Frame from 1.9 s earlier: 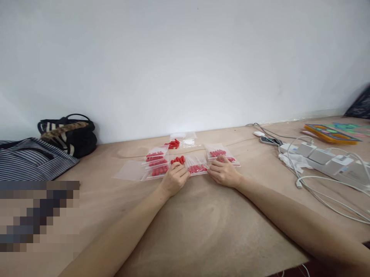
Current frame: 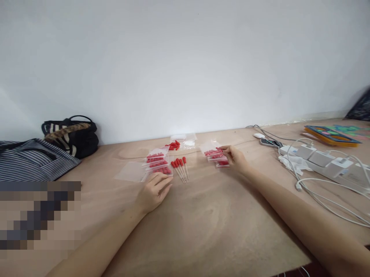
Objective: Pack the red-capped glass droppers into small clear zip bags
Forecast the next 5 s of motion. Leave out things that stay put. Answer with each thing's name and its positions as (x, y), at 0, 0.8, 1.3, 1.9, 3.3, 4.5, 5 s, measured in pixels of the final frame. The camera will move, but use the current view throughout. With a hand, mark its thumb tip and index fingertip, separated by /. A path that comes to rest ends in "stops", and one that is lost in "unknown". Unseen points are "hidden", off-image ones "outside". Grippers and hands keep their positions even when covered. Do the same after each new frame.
small clear zip bag: (132, 172) (131, 175) (156, 200) (162, 201) (159, 196) stops
left hand: (170, 183)/(175, 180) (132, 185)/(131, 179) (159, 215)/(162, 209) (180, 212)/(179, 184) (182, 213)/(179, 185) (185, 207)/(182, 185) (186, 208)/(182, 185)
right hand: (223, 154)/(224, 157) (203, 177)/(201, 176) (192, 181)/(191, 179) (187, 201)/(185, 199) (185, 193)/(186, 195) (195, 199)/(186, 199) (191, 196)/(185, 195)

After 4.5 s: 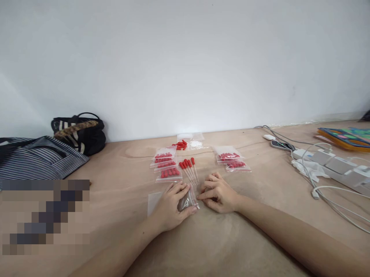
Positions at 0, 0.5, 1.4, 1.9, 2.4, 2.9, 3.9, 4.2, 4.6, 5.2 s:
red-capped glass dropper: (194, 167) (194, 167) (194, 167) (194, 167) (194, 167) (194, 167) (207, 174) (206, 183) (189, 197) (181, 209)
left hand: (196, 210)/(191, 186) (197, 210)/(192, 186) (196, 211)/(191, 187) (193, 213)/(189, 186) (188, 222)/(183, 183) (189, 216)/(185, 181) (188, 213)/(184, 184) (188, 212)/(185, 183) (188, 212)/(185, 183) (187, 213)/(185, 186)
right hand: (205, 201)/(196, 201) (201, 198)/(196, 197) (193, 196)/(189, 196) (196, 210)/(190, 204) (200, 226)/(192, 212) (200, 221)/(191, 211) (207, 159)/(208, 159) (212, 167)/(216, 170) (196, 190)/(202, 189) (195, 163)/(195, 161)

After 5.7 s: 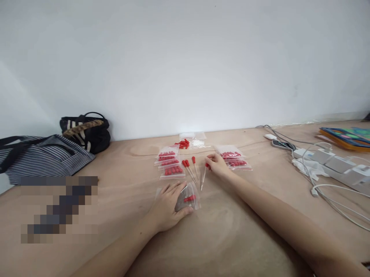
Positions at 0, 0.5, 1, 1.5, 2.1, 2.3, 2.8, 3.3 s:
red-capped glass dropper: (205, 173) (203, 190) (189, 199) stops
red-capped glass dropper: (195, 167) (195, 167) (195, 167) (195, 167) (195, 166) (204, 171) (210, 179) (194, 192)
right hand: (205, 159)/(206, 161) (208, 178)/(212, 180) (193, 199)/(195, 197) (194, 197)/(196, 195) (193, 160)/(194, 159) (203, 158)/(204, 157) (215, 166)/(220, 168) (196, 185)/(197, 184)

